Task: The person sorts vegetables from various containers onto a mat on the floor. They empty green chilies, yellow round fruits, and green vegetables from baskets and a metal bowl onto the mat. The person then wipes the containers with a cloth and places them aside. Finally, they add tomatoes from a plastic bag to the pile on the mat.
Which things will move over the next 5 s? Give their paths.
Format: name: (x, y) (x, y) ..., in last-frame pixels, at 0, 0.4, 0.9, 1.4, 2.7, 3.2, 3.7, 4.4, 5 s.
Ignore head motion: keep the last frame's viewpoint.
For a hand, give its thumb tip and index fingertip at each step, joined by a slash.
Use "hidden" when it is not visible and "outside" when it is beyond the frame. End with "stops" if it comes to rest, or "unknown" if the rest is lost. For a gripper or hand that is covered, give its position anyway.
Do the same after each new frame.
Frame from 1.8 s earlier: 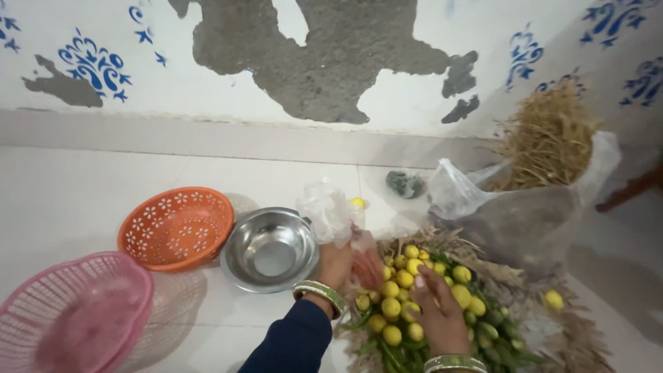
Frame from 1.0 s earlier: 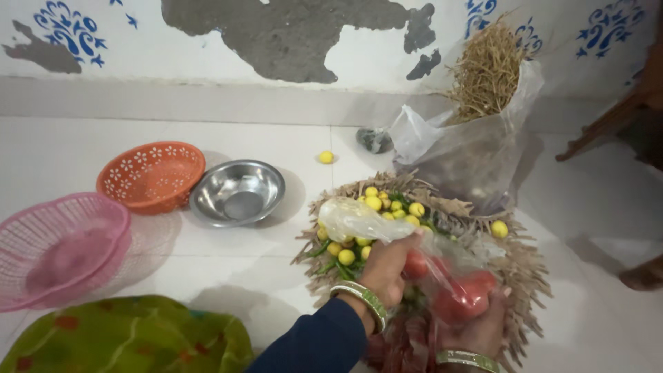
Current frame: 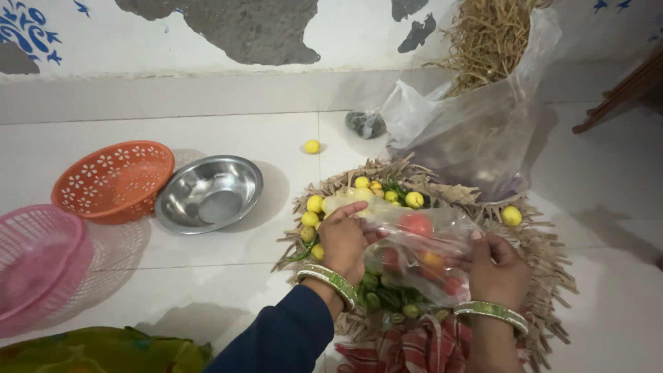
clear plastic tomato bag: (412, 243) (418, 236) (410, 234) (412, 204) (410, 222) (423, 215) (410, 228) (422, 195) (470, 216)
yellow-orange tomato: (430, 256) hidden hidden hidden (400, 281) (409, 294) (417, 307) (410, 328) (410, 328)
left hand: (356, 219)/(362, 201) (419, 281)/(397, 214) (394, 224)/(398, 214) (433, 243)/(427, 236) (379, 204)/(396, 220) (393, 226)/(383, 222) (376, 227)/(392, 233) (389, 178)/(385, 186) (375, 215)/(379, 224)
right hand: (477, 235)/(472, 234) (474, 216)/(472, 210) (457, 283)/(454, 276) (453, 227)/(453, 214) (467, 225)/(464, 214) (483, 217)/(487, 205) (425, 283)/(458, 230) (442, 223)/(471, 185) (454, 270)/(467, 274)

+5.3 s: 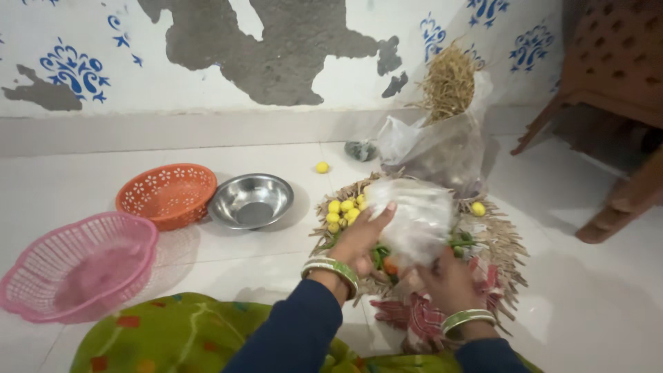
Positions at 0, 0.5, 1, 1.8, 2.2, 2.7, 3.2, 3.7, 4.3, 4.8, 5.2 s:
clear plastic tomato bag: (412, 220) (438, 243) (559, 284) (567, 281) (574, 306) (584, 307) (616, 309) (535, 260) (550, 271) stops
red checked cloth: (420, 314) (420, 314) (420, 314) (468, 322) (467, 320) (484, 322) (425, 310) (417, 327) (475, 324) (446, 307) (442, 307)
left hand: (390, 209)/(372, 214) (383, 243)/(386, 243) (456, 269)/(460, 268) (476, 287)/(479, 283) (470, 285)/(473, 279) (490, 297)/(498, 287) (500, 303)/(495, 280) (490, 265)/(488, 261) (483, 294)/(490, 276) (397, 271)/(401, 259) (372, 262)/(377, 236)
right hand: (418, 267)/(432, 255) (472, 286)/(488, 247) (511, 297)/(537, 285) (500, 295)/(545, 291) (491, 302)/(514, 302) (510, 311)/(538, 307) (561, 327)/(576, 319) (495, 287)/(485, 277) (506, 283)/(503, 266) (420, 317)/(429, 297) (469, 281)/(474, 271)

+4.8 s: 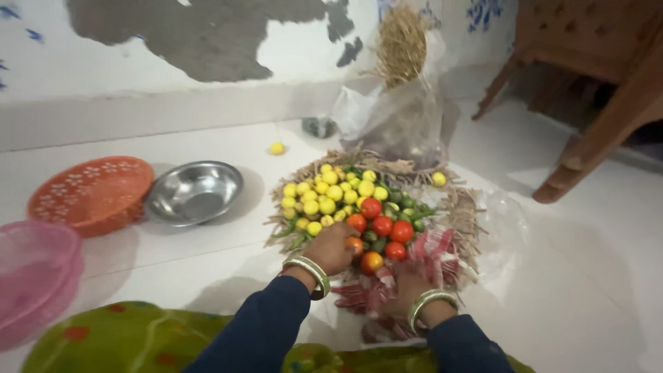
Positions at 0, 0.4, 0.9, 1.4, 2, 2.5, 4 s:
red checked cloth: (409, 275) (400, 277) (398, 274) (391, 241) (385, 238) (373, 222) (388, 241)
orange-red tomato: (354, 247) (354, 247) (357, 240) (364, 242) (359, 223) (336, 222) hidden
left hand: (355, 247)/(358, 235) (325, 242)/(328, 215) (349, 250)/(350, 222) (365, 241)/(359, 222) (352, 218)/(363, 213) (322, 201)/(343, 211) (353, 221)/(353, 231)
right hand: (384, 289)/(393, 267) (424, 249)/(429, 238) (423, 241)/(443, 235) (413, 207)/(427, 204) (369, 198)/(365, 203) (387, 192)/(392, 188) (424, 188)/(414, 199)

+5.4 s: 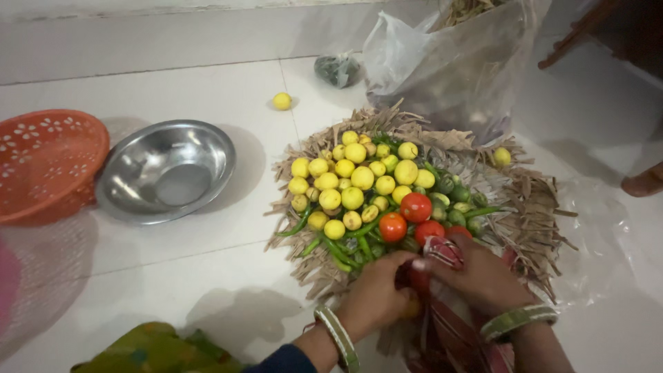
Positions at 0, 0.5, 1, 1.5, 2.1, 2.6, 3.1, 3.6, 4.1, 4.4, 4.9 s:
red checked cloth: (451, 316) (474, 301) (486, 298) (457, 283) (457, 283) (457, 283) (457, 283) (457, 283) (457, 283) (457, 283) (448, 288)
pink plastic basket: (7, 285) (7, 285) (7, 285) (7, 285) (7, 285) (7, 285) (7, 285) outside (183, 216) (231, 218) (203, 235)
orange-red tomato: (417, 278) (411, 287) (404, 296) hidden hidden hidden hidden hidden hidden hidden hidden
left hand: (415, 292)/(420, 261) (402, 318)/(412, 286) (336, 303)/(341, 278) (257, 256)/(258, 230) (55, 202)/(7, 182) (73, 183)/(23, 173) (46, 241)/outside outside (189, 245)/(189, 240) (275, 247)/(273, 251) (365, 279)/(366, 281)
right hand: (419, 265)/(443, 250) (414, 288)/(443, 249) (411, 301)/(430, 249) (371, 293)/(378, 237) (119, 259)/(119, 204) (148, 229)/(157, 221) (43, 251)/(16, 215) (68, 251)/(70, 193) (221, 258)/(217, 191) (302, 268)/(297, 210) (394, 317)/(408, 243)

